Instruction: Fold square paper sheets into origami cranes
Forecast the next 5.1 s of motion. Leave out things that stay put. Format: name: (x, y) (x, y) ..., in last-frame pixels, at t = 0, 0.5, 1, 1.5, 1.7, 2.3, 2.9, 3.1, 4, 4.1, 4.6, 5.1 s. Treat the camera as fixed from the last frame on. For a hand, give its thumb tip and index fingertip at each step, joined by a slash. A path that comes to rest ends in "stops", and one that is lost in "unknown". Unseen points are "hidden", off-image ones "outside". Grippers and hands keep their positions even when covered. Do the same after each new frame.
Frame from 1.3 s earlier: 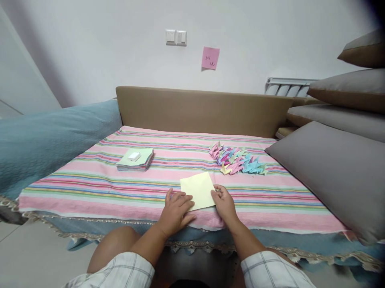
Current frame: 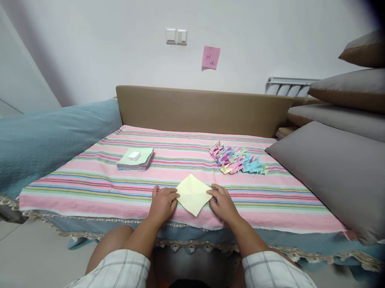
yellow square paper sheet: (194, 194) (192, 192) (193, 186) (192, 186) (192, 185) (192, 187) (192, 187) (192, 187) (193, 194) (192, 196) (194, 185) (196, 192)
left hand: (175, 199)/(181, 198) (173, 199)/(175, 196) (174, 191)/(172, 195) (193, 209)/(195, 202) (195, 212)/(195, 205) (192, 210)/(191, 203) (172, 193)/(169, 197) (174, 193)/(172, 189) (170, 198)/(175, 197) (170, 198)/(174, 195) (175, 192)/(174, 195) (180, 188)/(177, 191)
right hand: (213, 201)/(206, 192) (213, 198)/(208, 195) (210, 191)/(211, 196) (209, 191)/(212, 195) (209, 191)/(210, 190) (205, 199)/(200, 196) (220, 197)/(214, 197) (213, 193)/(212, 188) (216, 198)/(208, 197) (215, 197)/(207, 196) (213, 191)/(211, 190) (214, 185)/(215, 181)

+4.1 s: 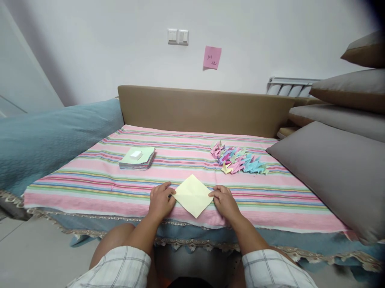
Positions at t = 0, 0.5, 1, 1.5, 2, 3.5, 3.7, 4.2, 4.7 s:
yellow square paper sheet: (194, 195) (196, 184) (197, 191) (192, 191) (193, 190) (199, 192) (200, 190) (200, 190) (201, 193)
left hand: (172, 196)/(175, 194) (177, 191)/(176, 193) (182, 187)/(179, 190) (180, 186)/(179, 183) (183, 189)/(182, 183) (196, 211)/(194, 196) (196, 210)/(192, 190) (191, 201)/(191, 185) (190, 202)/(190, 185)
right hand: (216, 197)/(208, 195) (214, 190)/(212, 189) (215, 184)/(216, 181) (197, 201)/(195, 192) (195, 199)/(194, 191) (202, 197)/(196, 193) (200, 199)/(195, 194) (198, 201)/(194, 195) (223, 183)/(220, 174)

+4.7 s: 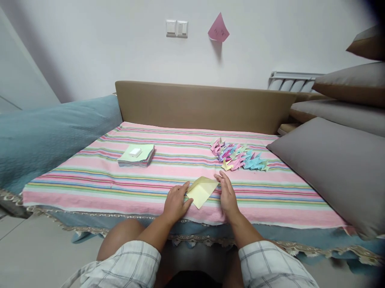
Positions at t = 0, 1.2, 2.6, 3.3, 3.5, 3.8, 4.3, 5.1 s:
left hand: (191, 199)/(190, 182) (191, 200)/(193, 185) (191, 202)/(200, 197) (192, 202)/(200, 198) (192, 202)/(199, 197) (191, 199)/(198, 194) (191, 199)/(194, 197) (191, 199)/(193, 198)
right hand: (223, 179)/(220, 171) (213, 184)/(206, 177) (202, 188)/(198, 185) (212, 196)/(205, 193) (212, 194)/(205, 192) (203, 191)/(200, 192) (202, 191)/(195, 185) (209, 201)/(200, 198)

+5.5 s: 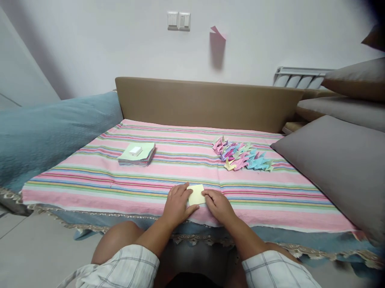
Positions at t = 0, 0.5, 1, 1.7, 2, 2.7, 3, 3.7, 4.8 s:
left hand: (198, 207)/(193, 193) (189, 195)/(186, 186) (189, 192)/(182, 192) (187, 197)/(190, 194) (188, 197)/(191, 196) (196, 209)/(193, 191) (197, 208)/(194, 188) (195, 208)/(195, 189) (199, 198)/(199, 193)
right hand: (207, 196)/(201, 194) (205, 191)/(199, 189) (201, 194)/(199, 190) (199, 196)/(198, 190) (198, 196)/(196, 191) (198, 196)/(197, 190) (199, 196)/(197, 190) (199, 196)/(195, 189) (209, 188)/(203, 183)

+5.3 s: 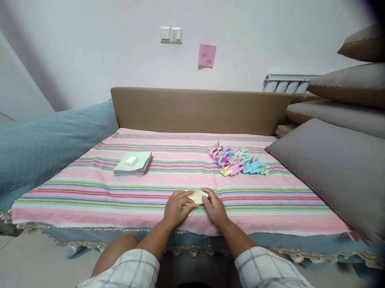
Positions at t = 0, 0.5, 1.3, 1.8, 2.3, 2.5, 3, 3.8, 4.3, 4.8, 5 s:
left hand: (195, 204)/(195, 204) (192, 205)/(189, 201) (189, 209)/(189, 208) (188, 205)/(190, 202) (189, 211)/(192, 207) (190, 214)/(190, 209) (188, 205)/(186, 203) (184, 203)/(183, 203) (184, 203)/(181, 205) (188, 207)/(184, 202) (189, 208)/(186, 202)
right hand: (204, 196)/(201, 190) (205, 198)/(201, 190) (204, 200)/(200, 189) (198, 210)/(196, 203) (196, 211)/(192, 208) (195, 212)/(194, 210) (196, 204)/(196, 203) (199, 203)/(199, 204) (196, 201)/(198, 204) (196, 204)/(198, 205) (201, 207)/(200, 204)

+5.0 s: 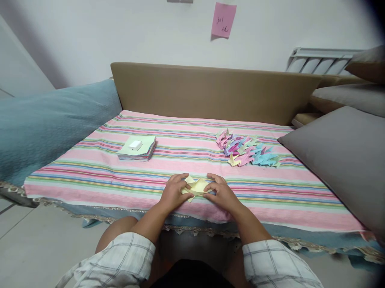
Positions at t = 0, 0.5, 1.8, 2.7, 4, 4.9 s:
left hand: (192, 195)/(189, 189) (197, 194)/(190, 184) (193, 190)/(189, 184) (192, 190)/(189, 177) (194, 191)/(199, 196) (195, 192)/(198, 195)
right hand: (205, 195)/(204, 192) (205, 198)/(204, 195) (209, 192)/(211, 194) (214, 193)/(209, 190) (210, 192)/(210, 192) (218, 188)/(214, 188)

